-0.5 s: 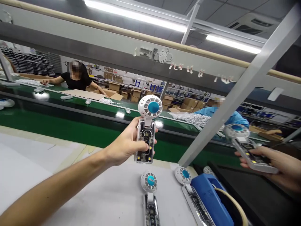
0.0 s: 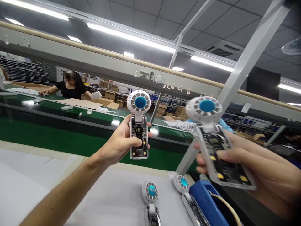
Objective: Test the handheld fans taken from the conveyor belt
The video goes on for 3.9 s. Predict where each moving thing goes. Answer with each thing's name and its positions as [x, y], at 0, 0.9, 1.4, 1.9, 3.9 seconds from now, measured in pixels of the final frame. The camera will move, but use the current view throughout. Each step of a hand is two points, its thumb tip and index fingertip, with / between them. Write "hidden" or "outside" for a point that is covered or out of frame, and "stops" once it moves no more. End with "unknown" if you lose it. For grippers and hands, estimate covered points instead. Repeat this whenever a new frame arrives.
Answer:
white handheld fan with clear handle: [139, 125] [130, 119] [132, 122] [131, 120] [95, 113]
white handheld fan with clear handle: [216, 143] [153, 124] [153, 125] [152, 125] [150, 132]
left hand: [146, 142]/[143, 119] [136, 131]/[133, 115] [137, 130]/[134, 117] [136, 129]/[134, 117] [112, 109]/[105, 111]
right hand: [213, 149]/[203, 134] [149, 130]/[151, 115] [151, 129]/[153, 117] [149, 130]/[150, 117] [148, 134]/[148, 131]

